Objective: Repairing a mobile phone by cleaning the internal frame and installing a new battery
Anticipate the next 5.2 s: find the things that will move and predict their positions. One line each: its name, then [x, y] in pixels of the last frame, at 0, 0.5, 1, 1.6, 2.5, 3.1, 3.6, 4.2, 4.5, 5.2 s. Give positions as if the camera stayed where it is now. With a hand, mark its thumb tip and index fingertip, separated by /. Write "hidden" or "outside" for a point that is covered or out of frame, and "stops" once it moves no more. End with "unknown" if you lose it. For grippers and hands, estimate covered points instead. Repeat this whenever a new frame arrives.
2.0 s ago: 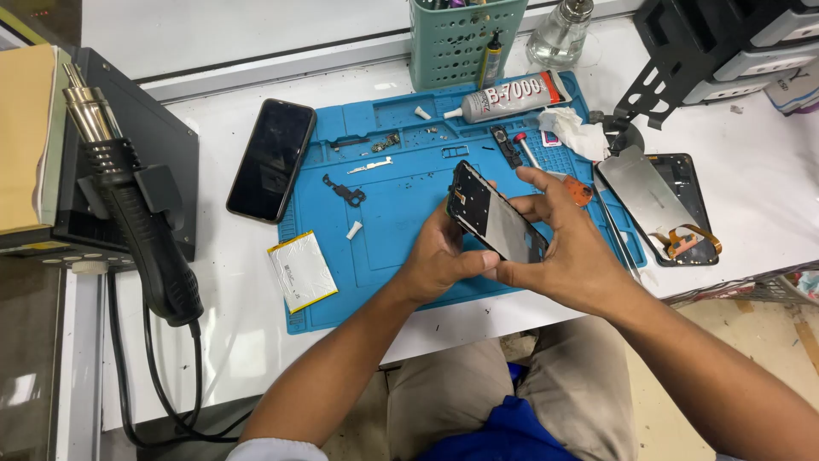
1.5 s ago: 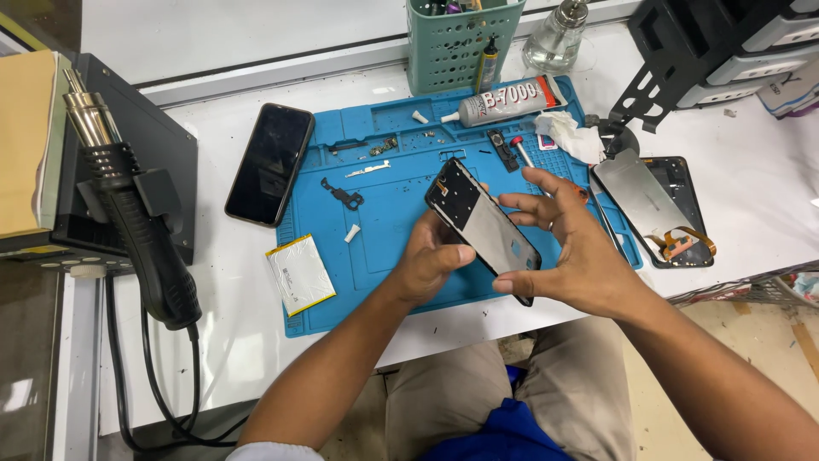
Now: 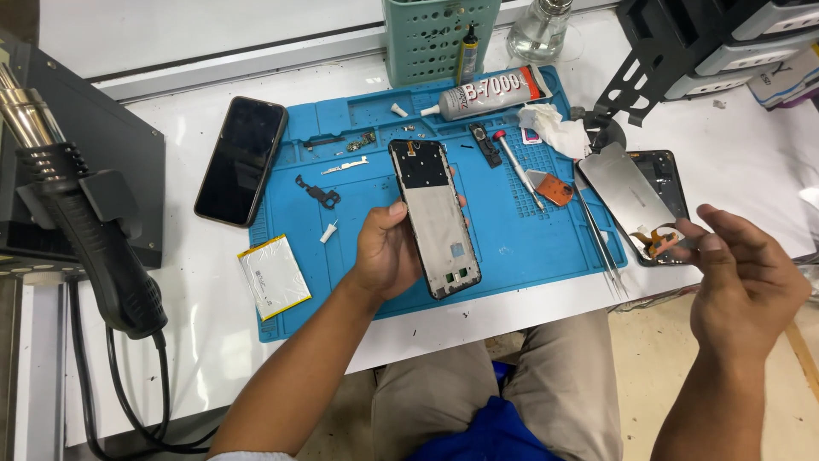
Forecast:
black and silver phone frame: [435, 218] [438, 219] [437, 220] [434, 222] [431, 227] [447, 233] [449, 235] [461, 243] [460, 244] [459, 235]
cracked phone screen with flex cable: [631, 199] [630, 199] [632, 194] [684, 202] [673, 254] [647, 293] [599, 304] [532, 325] [507, 317] [513, 297]
left hand: [402, 205]/[450, 177] [407, 206]/[452, 178] [403, 206]/[451, 181] [397, 211]/[457, 181] [392, 219]/[466, 186] [420, 228]/[465, 186] [427, 232]/[466, 187] [440, 243]/[472, 196] [445, 244]/[470, 203] [446, 245]/[466, 196]
right hand: [708, 232]/[712, 217] [676, 234]/[680, 210] [624, 243]/[669, 190] [693, 223]/[686, 213] [709, 278]/[644, 209] [670, 321]/[603, 241] [605, 343]/[561, 245] [530, 366]/[492, 278] [494, 357]/[479, 276] [505, 330]/[486, 267]

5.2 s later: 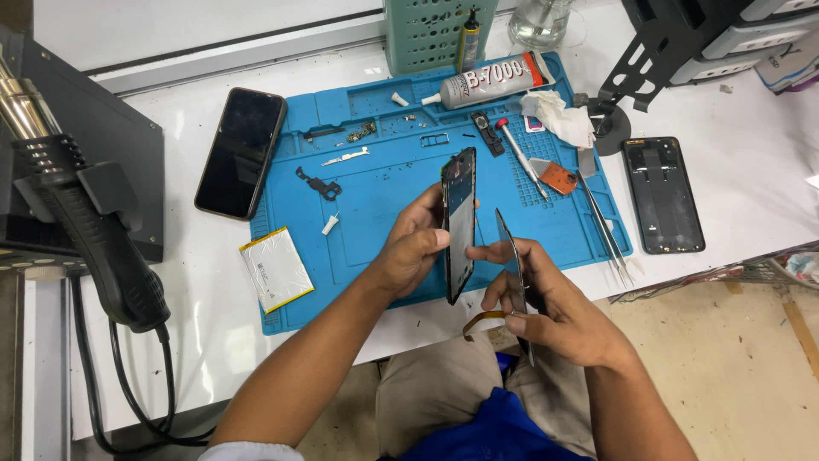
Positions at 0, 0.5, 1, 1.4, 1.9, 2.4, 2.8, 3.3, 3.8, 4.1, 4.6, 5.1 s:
cracked phone screen with flex cable: [514, 284] [491, 277] [492, 278] [528, 279] [531, 282] [503, 281] [514, 283] [521, 291] [517, 295] [513, 301] [520, 309] [600, 286]
left hand: [446, 234]/[466, 184] [445, 240]/[469, 185] [448, 240]/[470, 186] [452, 242]/[478, 186] [449, 242]/[472, 183] [454, 243]/[471, 177] [457, 247]/[474, 180] [459, 250]/[476, 194] [449, 243]/[464, 199] [439, 232]/[455, 194] stops
right hand: [507, 319]/[487, 256] [491, 331]/[480, 252] [488, 332]/[481, 257] [522, 323]/[513, 247] [534, 312]/[496, 251] [496, 337]/[473, 252] [508, 328]/[489, 249] [523, 336]/[484, 254] [523, 342]/[485, 258] [519, 357]/[479, 261] [517, 356]/[487, 264] [601, 328]/[568, 237]

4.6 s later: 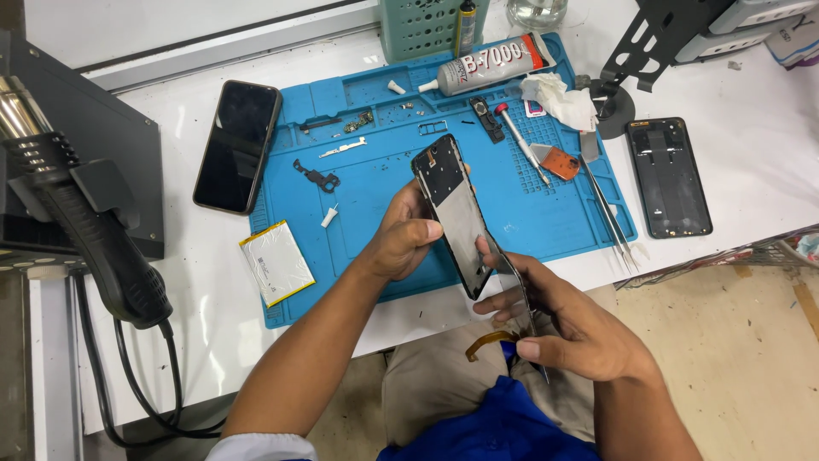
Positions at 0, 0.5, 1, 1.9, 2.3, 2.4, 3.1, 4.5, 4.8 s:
black and silver phone frame: [454, 214] [454, 216] [457, 220] [469, 225] [472, 227] [472, 227] [464, 219] stops
cracked phone screen with flex cable: [522, 297] [603, 272] [634, 245] [569, 232] [515, 225] [502, 225] [484, 216] [478, 215] [478, 216]
left hand: [440, 227]/[461, 168] [437, 226]/[461, 168] [438, 227]/[463, 171] [454, 240]/[477, 180] [463, 245]/[482, 181] [465, 245]/[484, 184] [460, 232]/[479, 174] [458, 233]/[483, 183] [458, 235]/[484, 186]
right hand: [519, 345]/[487, 252] [604, 315]/[570, 223] [608, 285]/[610, 206] [540, 274]/[573, 196] [499, 260]/[522, 178] [486, 258]/[513, 175] [466, 254]/[495, 178] [461, 256]/[487, 183] [460, 258]/[487, 183]

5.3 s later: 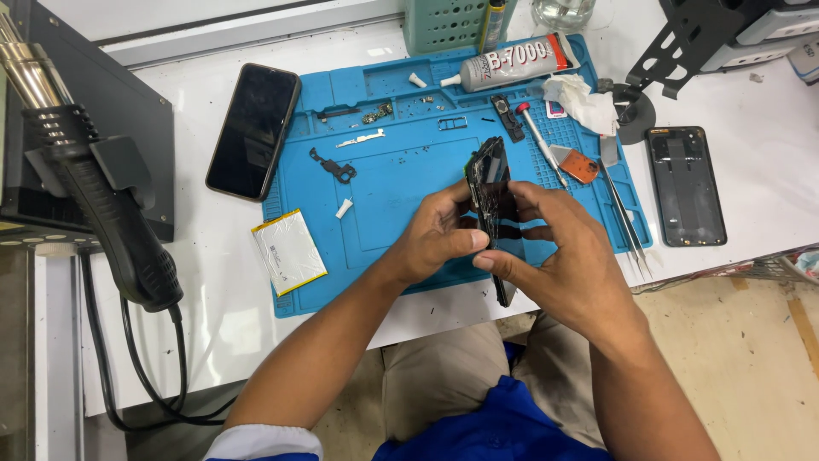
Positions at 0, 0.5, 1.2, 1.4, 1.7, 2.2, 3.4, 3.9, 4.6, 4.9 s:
black and silver phone frame: [485, 220] [484, 218] [450, 193] [449, 192] [449, 193] [457, 187] [454, 178] [456, 187] stops
cracked phone screen with flex cable: [498, 218] [493, 217] [450, 191] [449, 191] [449, 191] [457, 185] [454, 177] [454, 186] [453, 190] [453, 193]
left hand: [483, 233]/[508, 185] [481, 230]/[505, 174] [418, 185]/[470, 147] [417, 185]/[467, 147] [415, 183]/[467, 154] [427, 179]/[472, 165] [451, 197]/[444, 164] [453, 211]/[456, 168] [462, 203]/[466, 158] [465, 202]/[466, 158]
right hand: [482, 260]/[512, 185] [475, 259]/[505, 184] [480, 264]/[477, 249] [478, 258]/[474, 246] [482, 257]/[472, 251] [493, 245]/[481, 247] [520, 256]/[546, 227] [496, 242]/[521, 225] [500, 241]/[510, 234] [499, 246]/[512, 235]

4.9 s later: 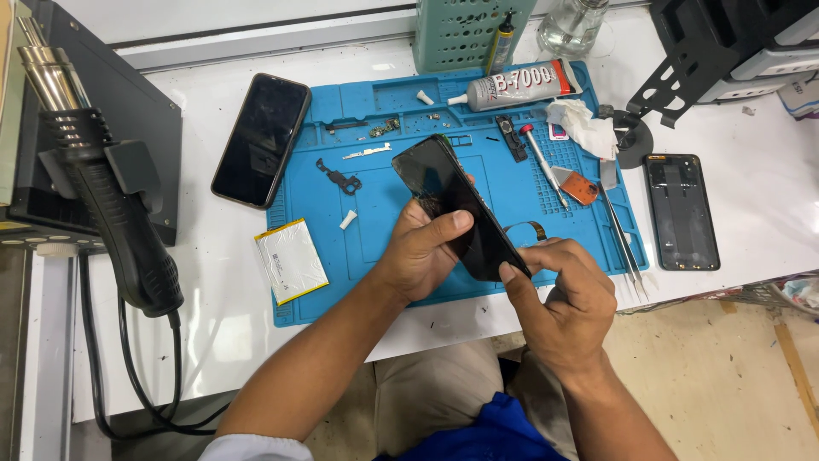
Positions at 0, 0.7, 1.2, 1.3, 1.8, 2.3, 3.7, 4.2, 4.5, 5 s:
black and silver phone frame: [462, 209] [482, 243] [487, 247] [487, 248] [486, 246] [479, 240] [448, 205] [456, 198] stops
cracked phone screen with flex cable: [461, 209] [482, 243] [485, 247] [486, 248] [485, 246] [479, 243] [446, 205] [455, 197] stops
crumpled white tissue: [584, 128] [584, 128] [584, 128] [584, 128] [584, 128] [584, 128] [584, 128] [584, 128] [584, 128] [563, 115]
left hand: [471, 219]/[473, 176] [495, 258]/[505, 220] [506, 262]/[513, 241] [506, 265]/[514, 239] [501, 259]/[505, 224] [460, 211]/[466, 195] [401, 157]/[409, 149] [476, 212]/[474, 178] [470, 211]/[465, 177] [474, 217]/[469, 179]
right hand: [504, 263]/[518, 253] [505, 214]/[518, 187] [510, 210]/[518, 207] [512, 209]/[518, 207] [511, 214]/[516, 210] [499, 226]/[506, 220] [492, 262]/[497, 260] [503, 256]/[503, 251] [512, 238]/[518, 211] [583, 129]/[578, 103]

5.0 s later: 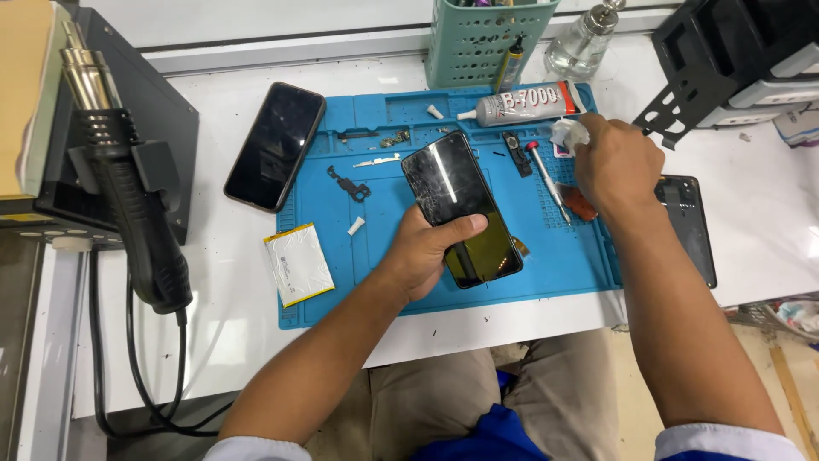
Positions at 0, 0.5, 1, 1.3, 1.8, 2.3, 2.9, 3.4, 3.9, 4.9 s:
crumpled white tissue: [569, 134] [565, 142] [595, 137] [604, 140] [622, 124] [618, 76] [611, 3] [607, 1] [607, 1] outside
right hand: [588, 149]/[584, 124] [585, 156]/[579, 131] [596, 152]/[602, 150] [594, 153]/[607, 119] [608, 123]/[615, 119] [623, 81]/[620, 60] [620, 1]/[608, 9] [618, 10]/[612, 22] [628, 13]/[621, 35] outside/[646, 11]

